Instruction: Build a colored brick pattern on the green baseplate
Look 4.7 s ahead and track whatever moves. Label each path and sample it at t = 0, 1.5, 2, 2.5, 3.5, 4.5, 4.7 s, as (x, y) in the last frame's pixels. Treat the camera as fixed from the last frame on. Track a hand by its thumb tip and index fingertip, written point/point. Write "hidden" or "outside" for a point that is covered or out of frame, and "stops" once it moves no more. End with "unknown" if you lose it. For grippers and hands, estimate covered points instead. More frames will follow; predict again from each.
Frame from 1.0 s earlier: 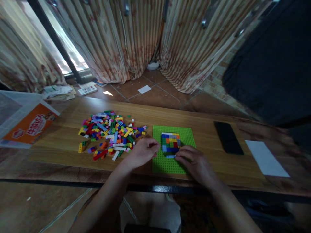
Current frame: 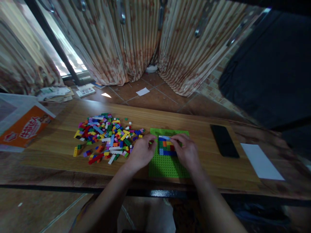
long light blue brick: (165, 137) (160, 138) (160, 139) (159, 139) (158, 143) stops
left hand: (156, 143)/(158, 141) (155, 144)/(159, 132) (155, 145)/(158, 133) (155, 145)/(158, 134) (150, 142)/(153, 130) (105, 137)/(108, 136) (102, 137)/(106, 134)
right hand: (171, 139)/(170, 141) (160, 142)/(159, 138) (161, 141)/(160, 138) (159, 141)/(159, 138) (178, 132)/(174, 132) (173, 137)/(174, 136) (173, 137)/(174, 137)

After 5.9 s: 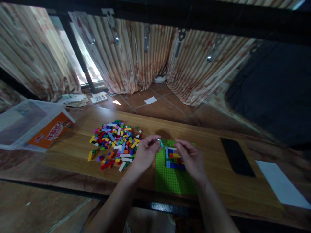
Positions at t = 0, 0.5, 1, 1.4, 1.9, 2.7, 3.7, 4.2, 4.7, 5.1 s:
dark green brick: (160, 143) (172, 144) (173, 146) (171, 147) stops
left hand: (160, 142)/(161, 139) (167, 148)/(168, 144) (164, 149)/(167, 142) (165, 151)/(169, 142) (164, 159)/(169, 149) (162, 149)/(167, 141) (119, 144)/(122, 140) (123, 153)/(125, 143) (120, 153)/(123, 148) (123, 146)/(125, 145)
right hand: (177, 144)/(174, 141) (178, 148)/(174, 145) (173, 150)/(169, 148) (173, 150)/(168, 148) (173, 150)/(169, 148) (186, 144)/(182, 142) (174, 151)/(172, 148) (175, 149)/(173, 146) (176, 148)/(175, 146) (167, 148)/(164, 146)

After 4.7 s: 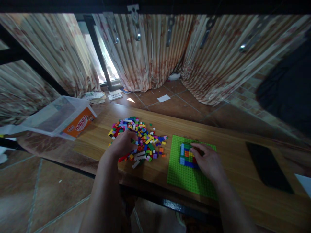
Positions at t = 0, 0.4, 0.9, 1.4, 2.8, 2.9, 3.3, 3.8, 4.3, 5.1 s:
left hand: (135, 147)/(137, 143) (138, 141)/(140, 140) (139, 137)/(139, 136) (117, 133)/(121, 131) (126, 139)/(130, 138) (128, 139)/(131, 138) (130, 140)/(132, 141) (126, 139)/(128, 140) (120, 136)/(123, 136) (122, 129)/(123, 126)
right hand: (192, 148)/(190, 146) (182, 147)/(179, 145) (151, 148)/(149, 145) (153, 147)/(150, 145) (158, 147)/(155, 146) (157, 147)/(155, 145) (156, 147)/(153, 146) (140, 153)/(138, 150) (132, 158)/(128, 154) (141, 148)/(140, 144)

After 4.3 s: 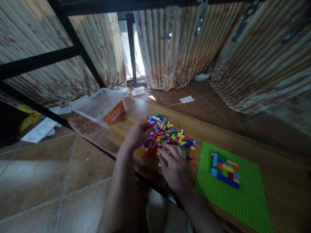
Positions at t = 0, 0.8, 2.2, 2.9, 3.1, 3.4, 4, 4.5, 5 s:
long red brick: hidden hidden hidden hidden hidden hidden (185, 141) (222, 151) (202, 156)
left hand: (150, 131)/(152, 132) (151, 125)/(151, 122) (159, 131)/(160, 131) (145, 130)/(146, 128) (146, 126)/(147, 126) (152, 123)/(153, 127) (190, 140)/(180, 147) (206, 148)/(195, 155) (186, 136)/(182, 141)
right hand: (161, 155)/(157, 150) (170, 147)/(168, 143) (180, 145)/(177, 142) (182, 145)/(179, 143) (183, 145)/(179, 143) (185, 144)/(181, 143) (189, 149)/(185, 143) (230, 156)/(224, 155) (206, 159)/(202, 158)

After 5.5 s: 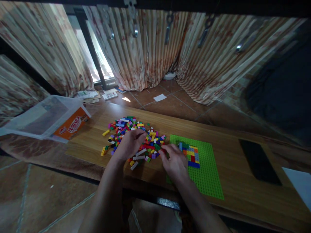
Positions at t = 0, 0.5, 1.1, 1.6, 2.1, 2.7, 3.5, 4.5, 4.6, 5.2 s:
small lilac brick: (154, 156) (154, 156) (154, 156) (153, 157) (171, 146) (191, 146) stops
left hand: (148, 135)/(147, 141) (147, 136)/(146, 142) (135, 131)/(136, 136) (131, 130)/(132, 134) (137, 131)/(137, 135) (161, 141)/(162, 142) (158, 141)/(160, 142) (144, 135)/(145, 135) (144, 135)/(145, 135) (132, 132)/(134, 134)
right hand: (161, 151)/(160, 149) (158, 148)/(157, 148) (163, 145)/(161, 144) (154, 157)/(152, 156) (173, 148)/(171, 147) (192, 147)/(190, 147) (190, 149)/(188, 147) (160, 148)/(157, 146) (158, 147)/(155, 144) (161, 148)/(155, 146)

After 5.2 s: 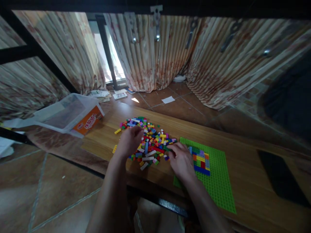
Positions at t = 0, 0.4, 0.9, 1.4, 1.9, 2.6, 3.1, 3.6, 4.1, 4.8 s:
small red brick: hidden hidden hidden hidden hidden (165, 137) (173, 142) (172, 140) (171, 140) (154, 131)
small pink brick: hidden hidden hidden hidden hidden (169, 137) (175, 151) (175, 147) stops
left hand: (144, 133)/(145, 134) (134, 130)/(135, 130) (139, 148)/(144, 142) (133, 137)/(137, 135) (139, 140)/(144, 136) (166, 142)/(165, 142) (178, 147)/(176, 152) (177, 144)/(174, 147) (176, 144)/(173, 147) (158, 134)/(156, 135)
right hand: (171, 151)/(165, 148) (161, 152)/(160, 151) (166, 149)/(165, 149) (165, 148)/(164, 146) (166, 149)/(165, 146) (173, 141)/(170, 140) (176, 142)/(174, 144) (178, 141)/(176, 142) (175, 142)/(173, 147) (169, 146)/(168, 146)

